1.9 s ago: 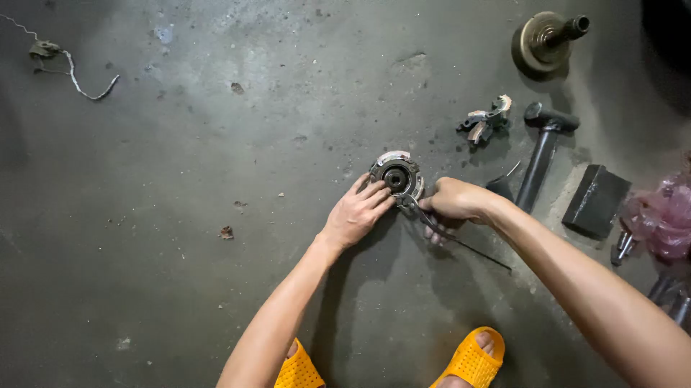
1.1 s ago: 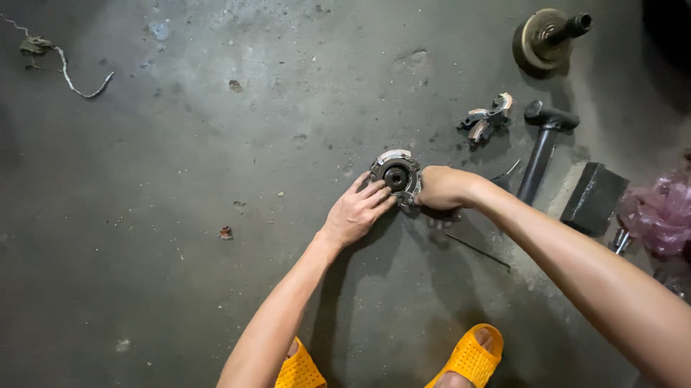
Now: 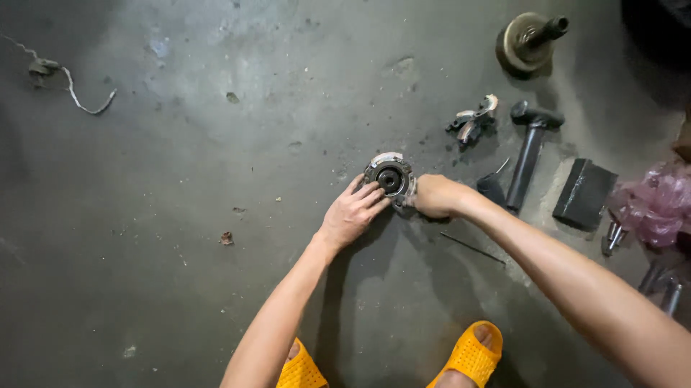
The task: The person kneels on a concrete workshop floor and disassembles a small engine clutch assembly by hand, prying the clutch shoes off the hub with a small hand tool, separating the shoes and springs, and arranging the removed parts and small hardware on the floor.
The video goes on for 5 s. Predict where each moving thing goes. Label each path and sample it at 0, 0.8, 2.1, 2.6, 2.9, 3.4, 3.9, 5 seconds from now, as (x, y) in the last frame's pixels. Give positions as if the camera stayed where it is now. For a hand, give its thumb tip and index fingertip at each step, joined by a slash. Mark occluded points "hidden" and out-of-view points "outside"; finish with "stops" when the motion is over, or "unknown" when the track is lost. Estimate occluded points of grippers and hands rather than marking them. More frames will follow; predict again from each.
clutch assembly with pale-edged shoes: (389, 180) (385, 175) (384, 176) (386, 175) (386, 176) (379, 170) (372, 171) (370, 169)
metal pliers: (411, 211) (419, 219) (409, 213) (410, 211) (410, 212) (406, 213) (387, 205) (402, 190)
left hand: (382, 203)/(386, 200) (368, 208)/(375, 183) (376, 200)/(384, 195) (375, 200)/(383, 196) (377, 200)/(383, 196) (372, 198)/(376, 185) (359, 197)/(357, 177) (383, 195)/(352, 143)
right hand: (406, 201)/(426, 208) (412, 206)/(419, 225) (388, 208)/(409, 212) (399, 201)/(421, 210) (407, 200)/(426, 216) (409, 205)/(416, 225) (389, 205)/(387, 206) (406, 201)/(403, 208)

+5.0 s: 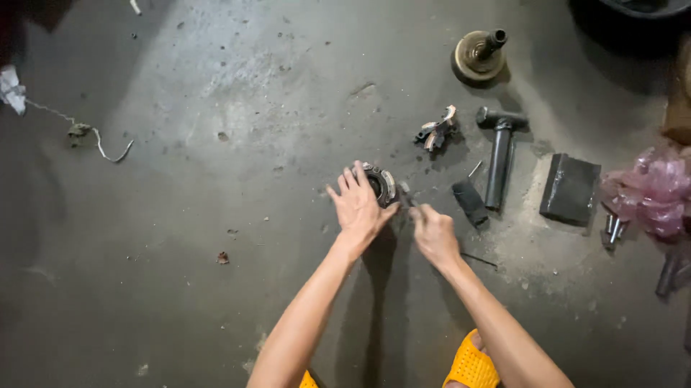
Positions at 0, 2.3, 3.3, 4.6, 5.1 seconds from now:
clutch assembly with pale-edged shoes: (377, 185) (450, 72) stops
metal pliers: (409, 200) (440, 193) stops
gray ring of clutch shoes: hidden outside outside (377, 212) (367, 207)
round clutch hub plate: hidden hidden outside hidden (366, 207)
left hand: (393, 208)/(356, 164) (367, 122)/(364, 50) (374, 142)/(365, 81) (307, 109)/(296, 125) (350, 222)/(335, 185)
right hand: (414, 211)/(414, 218) (483, 164)/(482, 155) outside (379, 224)/(363, 180) (474, 209)/(487, 189)

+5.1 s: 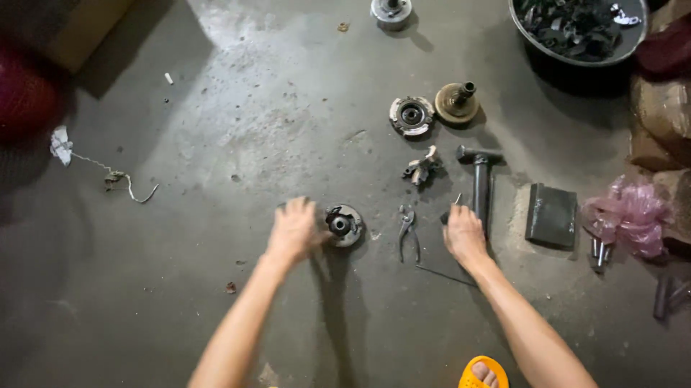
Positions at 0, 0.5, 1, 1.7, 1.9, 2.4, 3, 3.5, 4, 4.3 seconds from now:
gray ring of clutch shoes: (342, 225) (360, 223) (363, 219) (361, 222) (362, 223) (359, 221) (361, 216) (368, 219) (362, 210) (361, 213)
round clutch hub plate: (341, 225) (360, 223) (363, 219) (361, 222) (361, 223) (359, 221) (361, 216) (368, 219) (361, 210) (360, 213)
screwdriver with thick black handle: (450, 216) (402, 244) (392, 248) (390, 245) (387, 245) (411, 222) hidden hidden (411, 225) (396, 230)
left hand: (327, 239)/(312, 206) (352, 251)/(354, 203) (362, 245)/(351, 202) (370, 247)/(353, 215) (372, 247)/(352, 217) (368, 242)/(361, 233) (344, 215)/(342, 216) (381, 237)/(355, 202) (370, 236)/(352, 194) (374, 230)/(349, 196)
right hand: (447, 228)/(455, 208) (392, 249)/(392, 234) (387, 247)/(380, 238) (400, 245)/(378, 240) (388, 252)/(384, 246) (412, 227)/(412, 222) (418, 224)/(421, 227) (414, 225)/(419, 231) (410, 231)/(406, 218) (390, 231)/(385, 225)

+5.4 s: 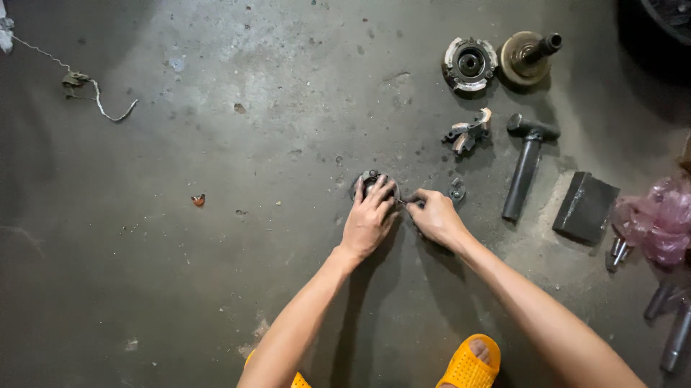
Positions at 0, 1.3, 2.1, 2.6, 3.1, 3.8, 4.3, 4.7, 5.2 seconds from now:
gray ring of clutch shoes: (375, 190) (378, 196) (376, 199) (384, 198) (388, 190) (388, 190) (393, 193) (389, 186) (385, 187)
round clutch hub plate: (374, 190) (377, 196) (375, 199) (384, 199) (387, 190) (388, 191) (392, 193) (390, 187) (387, 186)
screwdriver with thick black handle: (415, 203) (426, 199) (425, 213) (415, 219) (409, 227) (408, 228) (407, 223) (414, 222) (477, 218)
left hand: (397, 212)/(393, 200) (370, 173)/(364, 173) (384, 219)/(363, 172) (373, 222)/(379, 169) (385, 222)/(380, 172) (386, 220)/(380, 176) (392, 222)/(382, 182) (384, 215)/(382, 185) (358, 206)/(363, 202)
right hand: (412, 208)/(407, 204) (427, 209)/(430, 208) (430, 222)/(428, 208) (414, 226)/(413, 213) (409, 226)/(403, 211) (410, 225)/(403, 215) (412, 229)/(403, 221) (408, 219)/(406, 216) (481, 183)/(499, 175)

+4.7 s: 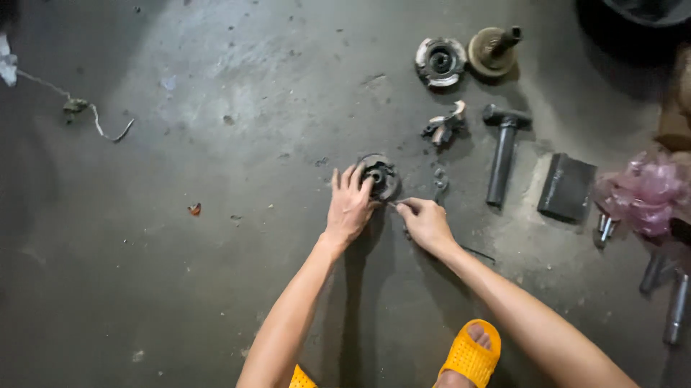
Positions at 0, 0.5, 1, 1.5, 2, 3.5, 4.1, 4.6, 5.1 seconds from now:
gray ring of clutch shoes: (377, 178) (374, 179) (374, 179) (368, 185) (366, 189) (349, 182) (342, 187) (336, 184) (347, 184)
round clutch hub plate: (377, 178) (374, 178) (374, 178) (369, 185) (367, 190) (349, 182) (342, 186) (336, 184) (346, 184)
screwdriver with thick black handle: (404, 210) (456, 197) stops
dark metal hammer: (503, 149) (505, 145) (517, 144) (396, 193) (391, 200) (473, 167) stops
left hand: (376, 207)/(370, 178) (351, 201)/(355, 196) (359, 182)/(336, 146) (379, 208)/(358, 157) (375, 214)/(356, 161) (284, 200)/(285, 195) (266, 217)/(267, 211) (312, 216)/(295, 190) (350, 211)/(330, 179)
right hand: (399, 209)/(398, 206) (468, 168)/(484, 158) (512, 161)/(524, 155) (395, 215)/(395, 188) (388, 221)/(388, 191) (355, 206)/(358, 203) (333, 166)/(336, 164) (362, 162)/(362, 151) (362, 175)/(370, 172)

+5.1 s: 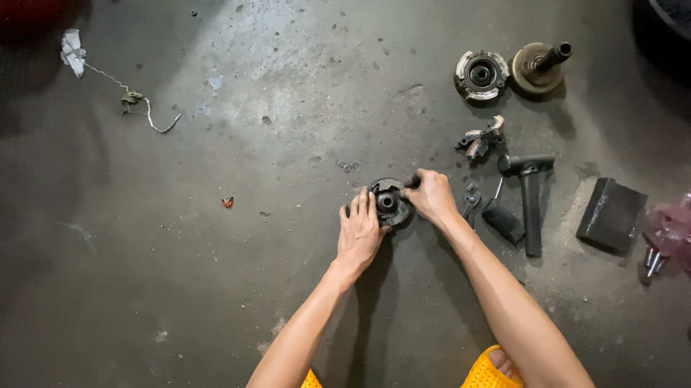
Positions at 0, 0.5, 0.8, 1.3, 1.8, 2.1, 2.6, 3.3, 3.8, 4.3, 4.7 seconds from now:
gray ring of clutch shoes: (388, 202) (387, 202) (384, 206) (393, 204) (393, 208) (398, 214) (410, 203) (292, 202) stops
round clutch hub plate: (388, 202) (387, 202) (384, 203) (390, 204) (393, 208) (398, 217) (408, 208) (391, 211) (392, 208) stops
dark metal hammer: (530, 197) (530, 197) (530, 197) (534, 192) (458, 229) (418, 232) (428, 240) (536, 203) (529, 212) stops
left hand: (389, 229)/(371, 195) (386, 229)/(370, 195) (384, 236)/(369, 194) (399, 224)/(380, 168) (404, 231)/(383, 179) (409, 241)/(390, 183) (409, 242)/(396, 172) (319, 214)/(277, 176) (387, 217)/(385, 203) (386, 212)/(385, 202) (380, 211)/(382, 200)
right hand: (403, 193)/(412, 190) (401, 179)/(405, 174) (365, 161)/(364, 159) (517, 191)/(542, 178) (451, 234)/(449, 234) (412, 239)/(413, 218) (421, 250)/(428, 223) (518, 207)/(528, 197) (404, 223)/(406, 215) (402, 232)/(399, 230) (397, 223)/(399, 216)

